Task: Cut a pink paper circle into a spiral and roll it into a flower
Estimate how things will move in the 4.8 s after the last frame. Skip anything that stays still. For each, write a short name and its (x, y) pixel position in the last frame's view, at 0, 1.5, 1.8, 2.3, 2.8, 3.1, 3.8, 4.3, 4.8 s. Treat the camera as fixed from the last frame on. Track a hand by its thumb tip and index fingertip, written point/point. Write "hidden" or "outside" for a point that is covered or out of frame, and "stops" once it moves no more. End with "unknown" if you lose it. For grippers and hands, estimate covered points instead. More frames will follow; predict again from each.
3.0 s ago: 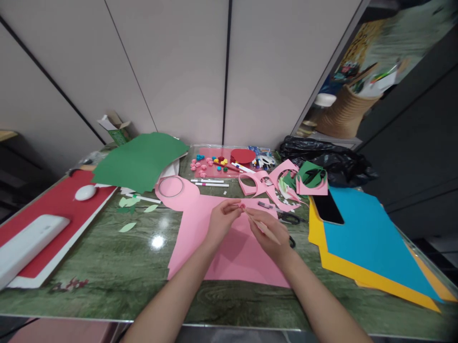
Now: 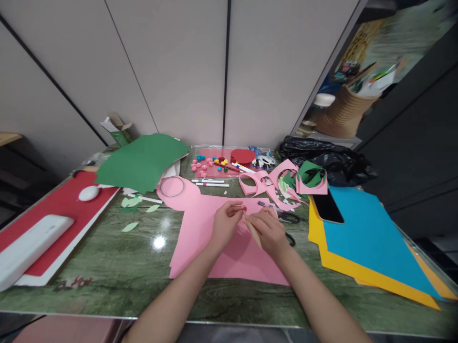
wooden pencil-like stick: (254, 233) (261, 221) (261, 224) (263, 224) (267, 227) (266, 226) (265, 221) (262, 217) (263, 224)
right hand: (248, 222)/(245, 223) (246, 211)/(248, 201) (246, 211)/(246, 203) (247, 211)/(248, 200) (250, 213)/(253, 202) (249, 212)/(249, 202) (250, 207)/(245, 206) (247, 212)/(244, 204) (246, 212)/(243, 202)

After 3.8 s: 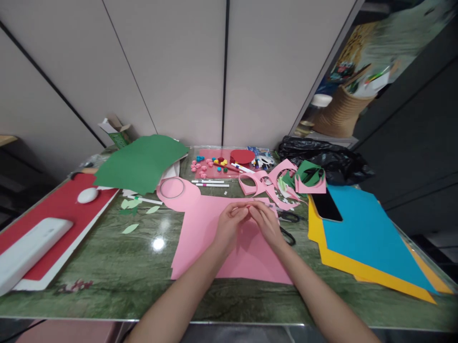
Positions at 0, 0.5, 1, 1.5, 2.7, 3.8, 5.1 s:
wooden pencil-like stick: (266, 220) (263, 216) (263, 223) (262, 217) (263, 220) (287, 231) (287, 236)
right hand: (251, 207)/(245, 205) (248, 212)/(244, 204) (247, 211)/(244, 202) (252, 207)/(248, 205) (246, 211)/(244, 205) (266, 207)/(261, 209) (258, 213)/(257, 224)

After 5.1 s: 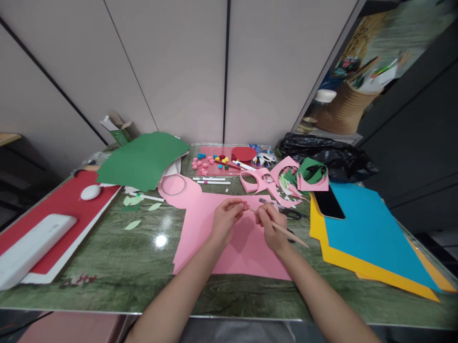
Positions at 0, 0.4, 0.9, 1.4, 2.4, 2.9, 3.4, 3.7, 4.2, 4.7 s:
small pink rolled paper flower: (245, 206) (247, 207) (252, 217) (251, 221) (251, 211) (250, 214) (249, 214) (248, 213) (250, 209) (244, 206)
wooden pencil-like stick: (288, 233) (286, 236) (278, 213) (278, 214) (280, 212) (271, 211) (269, 214) (269, 214) (269, 212) (268, 207)
left hand: (245, 203)/(242, 201) (246, 205)/(243, 202) (253, 218)/(254, 215) (247, 218)/(253, 213) (253, 211)/(255, 206) (253, 216)/(254, 210) (253, 215)/(252, 210) (252, 215)/(251, 210) (252, 210)/(252, 206) (245, 206)/(240, 199)
right hand: (260, 210)/(258, 221) (262, 208)/(257, 209) (253, 224)/(257, 216) (253, 225)/(261, 217) (257, 210)/(260, 208) (252, 216)/(259, 214) (250, 216)/(258, 213) (250, 216)/(259, 212) (252, 209)/(258, 209) (257, 201)/(260, 204)

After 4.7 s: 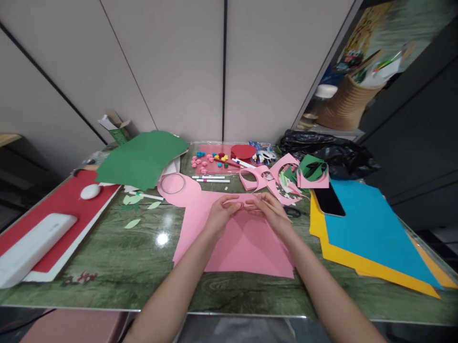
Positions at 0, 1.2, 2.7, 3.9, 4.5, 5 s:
wooden pencil-like stick: (267, 205) (266, 210) (267, 213) (293, 203) hidden hidden
thin tape roll: (172, 184) (172, 184) (172, 184) (168, 186) (159, 218) (99, 224)
left hand: (243, 204)/(239, 198) (248, 208)/(249, 201) (251, 208)/(247, 199) (184, 188)/(187, 185) (169, 229)/(177, 220) (125, 223)/(131, 213)
right hand: (256, 199)/(259, 202) (250, 206)/(253, 202) (248, 208)/(253, 205) (289, 196)/(288, 196) unknown

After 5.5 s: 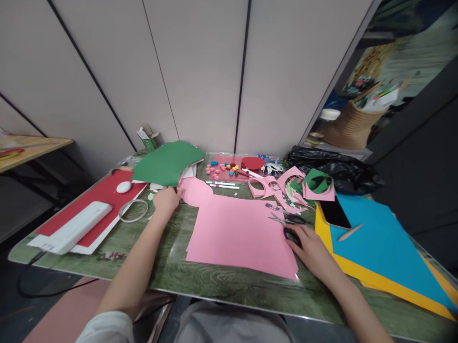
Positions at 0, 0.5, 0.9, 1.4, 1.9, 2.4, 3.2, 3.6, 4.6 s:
pink paper circle: (192, 191) (192, 192) (196, 191) (195, 169) (226, 171) (263, 155) (255, 137) (249, 127) (253, 128)
black-handled scissors: (286, 229) (286, 229) (286, 229) (286, 229) (302, 205) (313, 149) (308, 156) (289, 169) (287, 170)
left hand: (183, 189)/(175, 194) (181, 191)/(180, 198) (181, 188)/(182, 190) (182, 174)/(183, 180) (212, 166)/(214, 156) (242, 147)/(248, 145) (247, 158)/(247, 136) (247, 154)/(240, 128) (250, 156)/(243, 129)
right hand: (288, 239)/(285, 226) (298, 240)/(297, 230) (288, 237)/(292, 218) (289, 231)/(292, 220) (304, 210)/(297, 212) (283, 164)/(287, 163) (294, 164)/(292, 172) (283, 173)/(280, 186) (279, 173)/(281, 189)

